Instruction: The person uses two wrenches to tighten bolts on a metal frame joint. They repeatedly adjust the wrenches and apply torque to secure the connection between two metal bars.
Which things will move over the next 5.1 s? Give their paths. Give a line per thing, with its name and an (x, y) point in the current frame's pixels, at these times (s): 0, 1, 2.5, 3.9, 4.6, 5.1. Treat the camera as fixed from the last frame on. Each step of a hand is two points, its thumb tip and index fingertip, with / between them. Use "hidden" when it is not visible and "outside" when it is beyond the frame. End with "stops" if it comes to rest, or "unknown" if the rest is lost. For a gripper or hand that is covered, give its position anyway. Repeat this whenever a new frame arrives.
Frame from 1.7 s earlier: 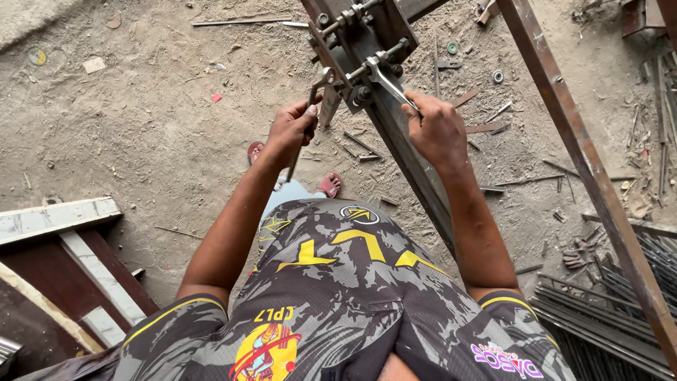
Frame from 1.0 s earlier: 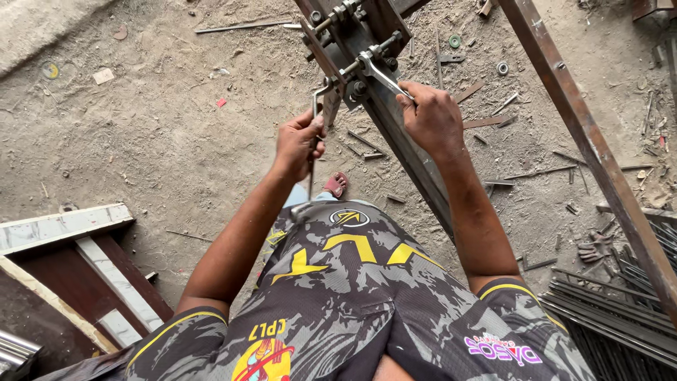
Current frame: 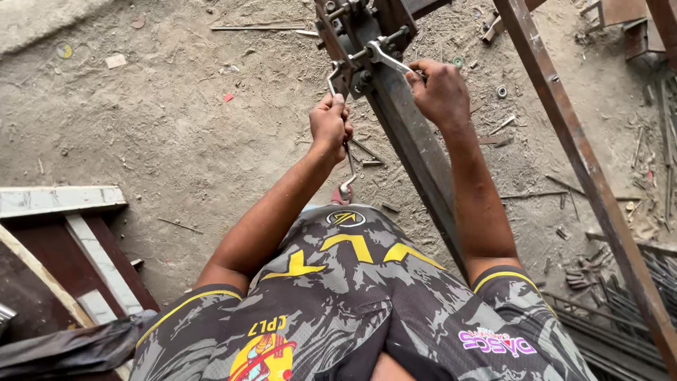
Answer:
silver open-ended wrench: (408, 71) hidden (369, 24) (386, 82) (376, 19) (386, 60)

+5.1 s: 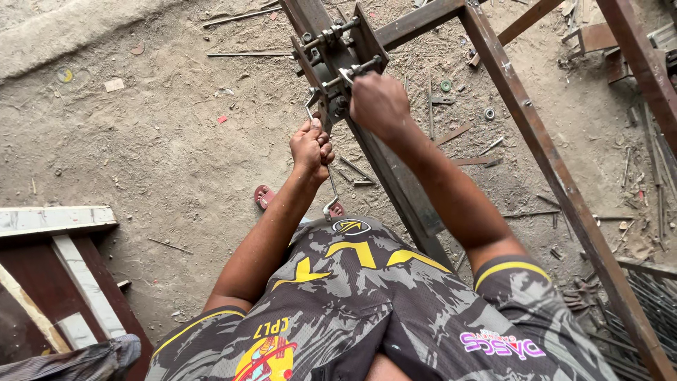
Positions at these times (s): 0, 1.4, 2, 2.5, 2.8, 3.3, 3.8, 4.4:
offset ring wrench: (322, 153) (322, 155) (319, 153) (309, 153) (310, 152) (326, 153) outside outside
silver open-ended wrench: (358, 88) (385, 47) (380, 65) (363, 20) (366, 21) (371, 22) (376, 58) (358, 53)
left hand: (317, 118)/(317, 128) (315, 119)/(318, 128) (314, 119)/(316, 129) (308, 121)/(318, 122) (306, 119)/(311, 130) (312, 125)/(319, 136) outside outside
right hand: (367, 89)/(370, 105) (394, 41)/(390, 41) (391, 66)/(391, 72) (358, 23)/(362, 19) (350, 3)/(347, 3) (360, 20)/(366, 7) (365, 46)/(374, 51) (347, 61)/(358, 52)

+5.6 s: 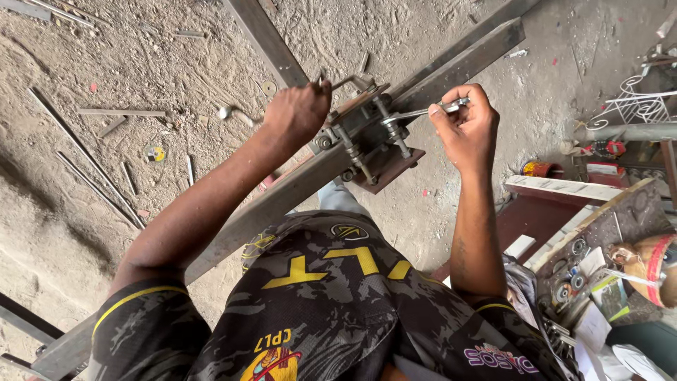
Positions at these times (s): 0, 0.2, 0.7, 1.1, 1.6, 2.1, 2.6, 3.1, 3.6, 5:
silver open-ended wrench: (429, 110) (426, 111) (430, 105) (431, 103) (432, 104) (431, 104) (430, 103) (429, 104) (398, 137) (381, 141)
left hand: (323, 87)/(312, 112) (321, 89)/(318, 91) (319, 93)/(321, 84) (327, 82)/(311, 105) (316, 87)/(312, 92) (320, 91)/(315, 99) (323, 101)/(322, 90) (320, 102)/(325, 79) (315, 102)/(327, 81) (317, 102)/(332, 78)
right hand: (432, 107)/(447, 101) (430, 106)/(444, 101) (437, 94)/(451, 86) (438, 93)/(453, 85) (439, 94)/(454, 87) (437, 91)/(453, 85) (438, 92)/(451, 84) (437, 93)/(449, 91) (391, 128)/(401, 131) (377, 141)/(372, 148)

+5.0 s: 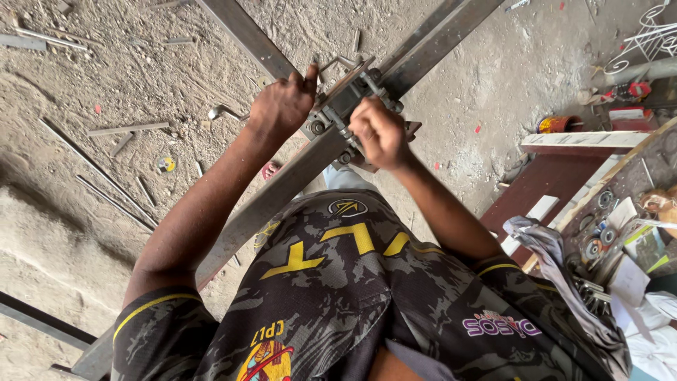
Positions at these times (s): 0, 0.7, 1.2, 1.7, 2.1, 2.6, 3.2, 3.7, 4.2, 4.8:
silver open-ended wrench: (370, 116) (419, 50) (421, 54) (411, 67) (404, 77) (385, 99) (429, 50) (422, 54) (422, 58) (399, 80)
right hand: (365, 117)/(363, 126) outside/(454, 13) outside/(453, 18) (460, 32)/(439, 42) (399, 73)/(407, 68) (366, 106)/(376, 96) (489, 1)/(472, 13) (473, 11)/(457, 24) (464, 15)/(455, 28) (388, 75)/(398, 70)

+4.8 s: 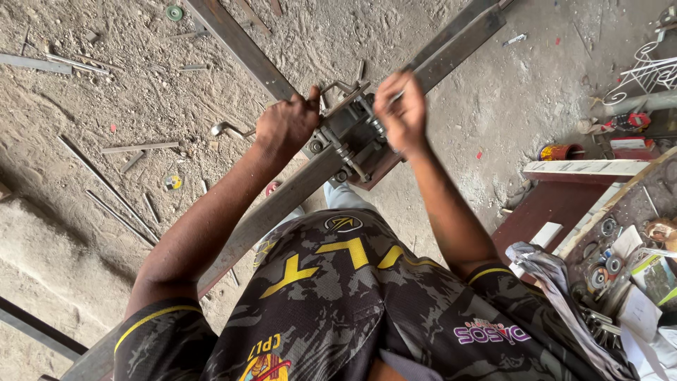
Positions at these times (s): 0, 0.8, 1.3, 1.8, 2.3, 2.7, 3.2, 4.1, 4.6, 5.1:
offset ring wrench: (286, 112) (282, 109) (281, 112) (273, 106) (221, 194) (209, 251) (233, 238) (182, 284) (255, 219) (169, 294)
silver open-ended wrench: (389, 104) (466, 87) (508, 152) (495, 104) (467, 67) (468, 72) (480, 62) (460, 94) (497, 50) (461, 101)
long square steel tube: (297, 186) (297, 186) (297, 186) (297, 186) (286, 193) (275, 190) (290, 175) (243, 211) (297, 166) (234, 211)
left hand: (301, 110)/(315, 82) (306, 101)/(309, 90) (309, 100)/(301, 117) (306, 97)/(286, 109) (242, 163)/(235, 190) (261, 243)/(213, 240) (272, 233)/(242, 223) (224, 272)/(194, 267) (288, 216)/(263, 206) (214, 282)/(188, 275)
right hand: (379, 99)/(388, 95) (534, 59)/(517, 71) (566, 143)/(552, 147) (504, 45)/(502, 49) (489, 12)/(484, 9) (489, 16)/(486, 13) (500, 6)/(496, 13) (469, 41)/(467, 40) outside (462, 50)/(462, 46)

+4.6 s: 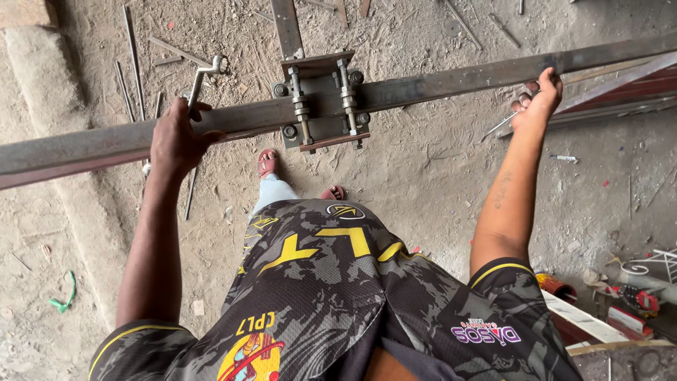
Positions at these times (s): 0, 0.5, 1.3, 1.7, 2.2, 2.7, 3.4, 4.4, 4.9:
offset ring wrench: (185, 116) (65, 132) (198, 117) (206, 118) (116, 151) (233, 168) (278, 145) (342, 139) (337, 140)
silver open-ended wrench: (511, 116) (446, 135) (524, 113) (533, 115) (483, 141) (500, 120) (544, 103) (544, 100) (527, 107)
long square steel tube: (270, 113) (196, 123) (290, 116) (301, 114) (186, 133) (248, 121) (314, 107) (308, 109) (292, 112)
left hand: (220, 136)/(202, 113) (118, 154)/(98, 131) (235, 131)/(213, 111) (246, 125)/(220, 111) (153, 150)/(133, 144) (259, 149)/(243, 154) (320, 136)/(292, 145) (375, 130)/(350, 138) (374, 131)/(348, 141)
right hand: (551, 66)/(544, 72) (467, 83)/(471, 84) (560, 60)/(556, 68) (568, 61)/(564, 69) (482, 85)/(478, 89) (515, 77)/(516, 77) (582, 54)/(572, 63) (580, 48)/(567, 65) (556, 54)/(550, 68)

